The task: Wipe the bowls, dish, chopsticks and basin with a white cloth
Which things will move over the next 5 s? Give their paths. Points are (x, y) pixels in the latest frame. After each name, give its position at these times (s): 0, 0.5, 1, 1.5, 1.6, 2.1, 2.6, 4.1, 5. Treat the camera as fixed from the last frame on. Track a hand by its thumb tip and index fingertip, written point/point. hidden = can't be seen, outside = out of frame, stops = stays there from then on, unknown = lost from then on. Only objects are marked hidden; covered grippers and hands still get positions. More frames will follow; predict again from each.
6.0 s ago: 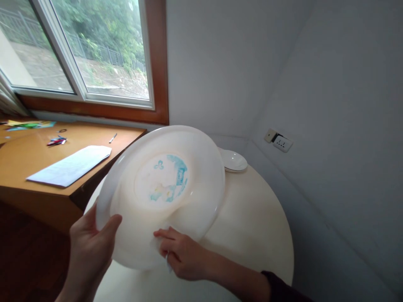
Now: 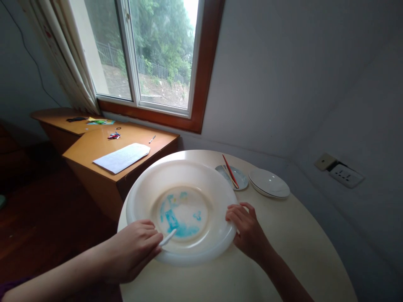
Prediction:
translucent white plastic basin: (182, 212) (182, 211) (186, 213) (191, 216) (191, 218) (187, 218) (187, 215) (187, 200) (180, 196)
white cloth: (167, 238) (164, 236) (165, 234) (175, 240) (170, 237) (143, 152) (148, 175) (179, 244) (253, 217)
left hand: (160, 247)/(154, 259) (156, 244)/(151, 255) (156, 243)/(152, 255) (166, 248)/(160, 258) (162, 241)/(155, 251) (139, 151)/(142, 153) (152, 187)/(156, 178) (170, 257)/(186, 231) (166, 216)/(165, 220)
right hand: (235, 227)/(224, 225) (238, 225)/(227, 226) (238, 235)/(230, 236) (222, 261)/(211, 261) (227, 257)/(218, 260) (229, 253)/(220, 257) (224, 253)/(218, 256) (195, 256)/(188, 257) (267, 224)/(266, 233)

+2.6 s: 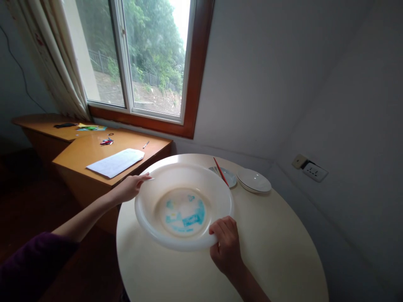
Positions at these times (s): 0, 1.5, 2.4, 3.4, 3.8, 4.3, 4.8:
translucent white plastic basin: (184, 207) (184, 194) (178, 190) (175, 181) (167, 154) (178, 136) (192, 148)
white cloth: (146, 176) (179, 230) (239, 205) (211, 143) (198, 162) (182, 186) (182, 169)
left hand: (150, 187)/(154, 179) (172, 242)/(185, 218) (166, 208)/(165, 212) (147, 184)/(142, 200) (123, 163)/(123, 173) (154, 159)/(158, 170) (160, 164)/(168, 173)
right hand: (217, 238)/(212, 239) (192, 239)/(187, 240) (250, 209)/(250, 217) (210, 149)/(206, 147) (212, 161)/(205, 161) (183, 193)/(186, 187) (186, 175)/(172, 174)

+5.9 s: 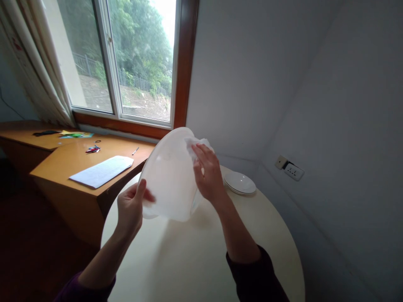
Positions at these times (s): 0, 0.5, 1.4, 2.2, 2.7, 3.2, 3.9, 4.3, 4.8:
translucent white plastic basin: (172, 174) (172, 173) (168, 179) (169, 182) (151, 173) (153, 153) (161, 162) stops
white cloth: (198, 148) (216, 169) (171, 169) (179, 182) (195, 194) (205, 216) stops
left hand: (145, 180)/(148, 198) (136, 178)/(138, 194) (132, 186)/(133, 191) (129, 189)/(131, 188) (111, 183)/(112, 183) (150, 161)/(137, 166) (170, 176)/(166, 174) (171, 176)/(168, 174) (172, 163)/(170, 165)
right hand: (196, 160)/(190, 146) (214, 178)/(214, 166) (181, 184)/(168, 163) (188, 196)/(176, 178) (207, 196)/(196, 195) (209, 215)/(207, 219) stops

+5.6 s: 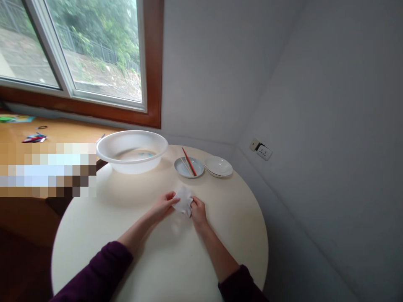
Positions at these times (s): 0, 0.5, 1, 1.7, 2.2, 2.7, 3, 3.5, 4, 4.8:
white cloth: (183, 200) (172, 199) (173, 200) (161, 195) stops
bunch of red and pale chopsticks: (189, 162) (189, 162) (189, 162) (188, 159) (187, 159) (186, 160) (187, 160) (184, 162) (186, 161) (216, 195)
grey-blue dish: (190, 168) (190, 168) (190, 168) (190, 168) (190, 168) (190, 168) (190, 168) (187, 169) (182, 173) (183, 173)
left hand: (181, 198)/(177, 199) (169, 195)/(170, 190) (170, 193)/(170, 190) (165, 189)/(165, 189) (166, 190)/(165, 191) (166, 191)/(165, 192) (166, 191)/(165, 191) stops
right hand: (189, 201)/(187, 202) (186, 195)/(187, 195) (183, 198)/(185, 203) (189, 172)/(186, 176) (190, 171)/(194, 168) (189, 170)/(193, 171) (190, 171)/(192, 171) (188, 171)/(190, 173) (189, 174)/(189, 177) (228, 213)/(228, 217)

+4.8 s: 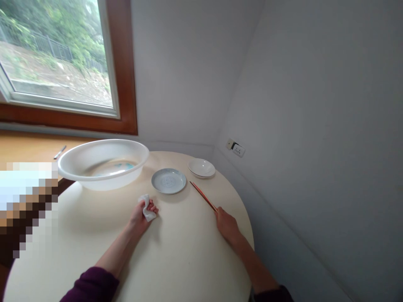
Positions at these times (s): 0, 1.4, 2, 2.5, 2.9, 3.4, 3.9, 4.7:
bunch of red and pale chopsticks: (204, 197) (204, 189) (203, 190) (203, 189) (204, 189) (204, 190) (202, 188) (205, 193)
right hand: (217, 212)/(217, 215) (211, 199)/(213, 201) (212, 199)/(211, 200) (212, 199)/(212, 201) (211, 200)/(211, 197) (211, 199)/(211, 196) (211, 197)/(208, 198) (171, 204)/(171, 192)

